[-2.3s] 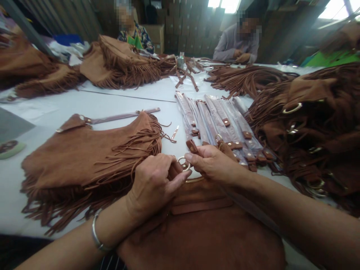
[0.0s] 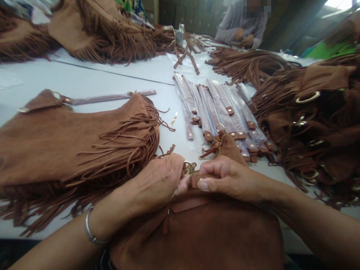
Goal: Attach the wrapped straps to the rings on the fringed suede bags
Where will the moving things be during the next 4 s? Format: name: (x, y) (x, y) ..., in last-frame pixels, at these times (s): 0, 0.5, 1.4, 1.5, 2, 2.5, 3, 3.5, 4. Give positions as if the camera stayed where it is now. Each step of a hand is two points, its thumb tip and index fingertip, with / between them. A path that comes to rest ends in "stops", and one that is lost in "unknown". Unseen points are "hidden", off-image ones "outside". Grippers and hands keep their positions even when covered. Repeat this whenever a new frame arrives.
brown fringed suede bag: (200, 229) (198, 226) (195, 234) (196, 233) (192, 240) (193, 239) (194, 236) (193, 240) (190, 231)
plastic-wrapped brown strap: (273, 210) (266, 214) hidden hidden hidden (275, 221) (271, 228) (267, 235) (257, 220)
left hand: (187, 176)/(178, 174) (184, 176)/(177, 174) (180, 180)/(173, 178) (182, 183)/(174, 181) (183, 186)/(174, 185) (180, 184)/(172, 184) (184, 186)/(175, 182) (187, 192)/(178, 187) (186, 176)/(175, 178)
right hand: (198, 184)/(209, 189) (191, 182)/(203, 189) (194, 192)/(207, 197) (195, 193)/(206, 198) (190, 197)/(198, 202) (188, 191)/(195, 197) (191, 183)/(202, 191) (194, 192)/(205, 195) (188, 177)/(199, 186)

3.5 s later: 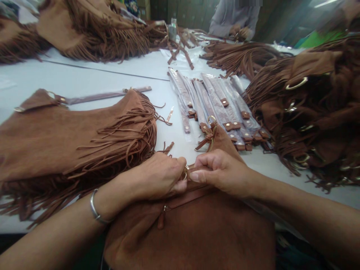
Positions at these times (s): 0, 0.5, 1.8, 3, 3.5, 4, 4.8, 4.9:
brown fringed suede bag: (194, 224) (191, 216) (202, 203) (210, 208) (210, 208) (210, 208) (219, 187) (217, 191)
plastic-wrapped brown strap: (259, 206) (250, 194) (263, 185) (211, 126) (212, 124) (222, 105) (285, 111) (286, 116)
left hand: (186, 178)/(178, 174) (184, 163)/(175, 166) (179, 160)/(179, 159) (215, 157)/(209, 163) (219, 143)/(213, 149) (226, 111)/(231, 135) (274, 147)/(268, 136) (284, 155)/(275, 135)
right hand: (192, 175)/(202, 178) (186, 163)/(196, 171) (229, 137)/(213, 120) (215, 100)/(218, 117) (228, 138)/(223, 137) (217, 159)/(211, 155) outside/(324, 79) outside/(327, 80)

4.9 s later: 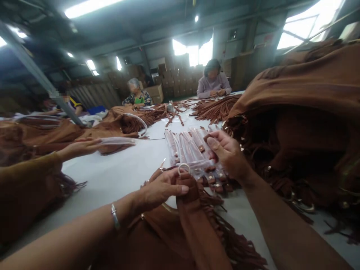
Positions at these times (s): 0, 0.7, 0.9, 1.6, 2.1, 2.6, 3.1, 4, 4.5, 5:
brown fringed suede bag: (172, 236) (160, 238) (158, 245) (156, 254) (155, 260) (156, 256) (151, 264) (153, 256) (151, 260) (153, 255)
plastic-wrapped brown strap: (188, 164) (163, 174) (161, 176) (162, 180) (166, 183) (167, 179) (161, 181) (172, 182) (174, 180) (176, 177)
left hand: (190, 192)/(194, 176) (175, 192)/(180, 185) (179, 203)/(184, 186) (179, 214)/(188, 197) (184, 222)/(192, 200) (192, 204)/(188, 199) (183, 205)/(176, 202) (175, 193)/(175, 201) (178, 202)/(182, 198) (176, 203)/(181, 198)
right hand: (207, 138)/(206, 140) (172, 179)/(180, 182) (173, 179)/(179, 186) (177, 182)/(179, 195) (176, 190)/(184, 201) (176, 186)/(185, 194) (172, 186)/(183, 195) (188, 192)/(182, 192) (182, 198)/(180, 184) (193, 203)/(182, 191)

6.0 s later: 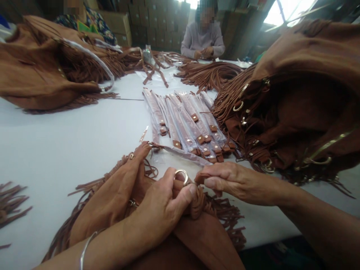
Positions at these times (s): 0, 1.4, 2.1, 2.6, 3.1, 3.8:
brown fringed suede bag: (146, 240) outside outside outside (153, 263) (154, 269)
plastic-wrapped brown strap: (183, 154) (187, 179) (186, 179) (196, 170) (193, 165) (189, 167)
left hand: (191, 182)/(183, 186) (203, 213)/(192, 214) (198, 208)/(190, 205) (193, 198)/(186, 201) (190, 194)/(183, 199) (198, 201)/(189, 199)
right hand: (205, 180)/(204, 190) (219, 214)/(226, 221) (217, 219)/(229, 225) (211, 208)/(221, 220) (204, 202)/(210, 214) (207, 196)/(222, 203)

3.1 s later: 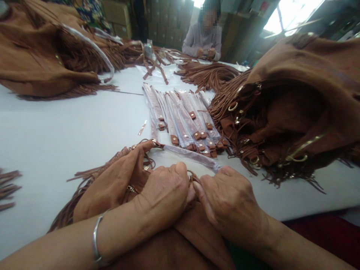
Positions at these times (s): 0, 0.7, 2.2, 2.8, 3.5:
plastic-wrapped brown strap: (190, 154) (187, 156) (176, 162) (174, 161) (186, 159)
left hand: (186, 181)/(180, 186) (193, 187)/(185, 186) (186, 192)/(181, 190) (185, 193)/(184, 187) (191, 192)/(184, 194)
right hand: (199, 185)/(203, 196) (201, 181)/(214, 187) (195, 184)/(206, 189) (197, 184)/(202, 185) (202, 187)/(208, 190)

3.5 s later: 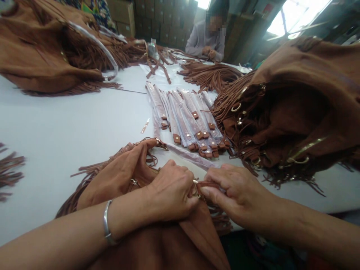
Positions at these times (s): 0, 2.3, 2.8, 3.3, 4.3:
brown fringed suede bag: (149, 229) hidden hidden (31, 48) (31, 48)
plastic-wrapped brown strap: (190, 157) hidden hidden outside outside
brown fringed suede bag: (309, 83) (309, 83) (350, 88) outside (189, 204)
right hand: (206, 185)/(211, 188) (207, 90)/(199, 57) (323, 94)/(351, 61) outside (189, 104)/(192, 124)

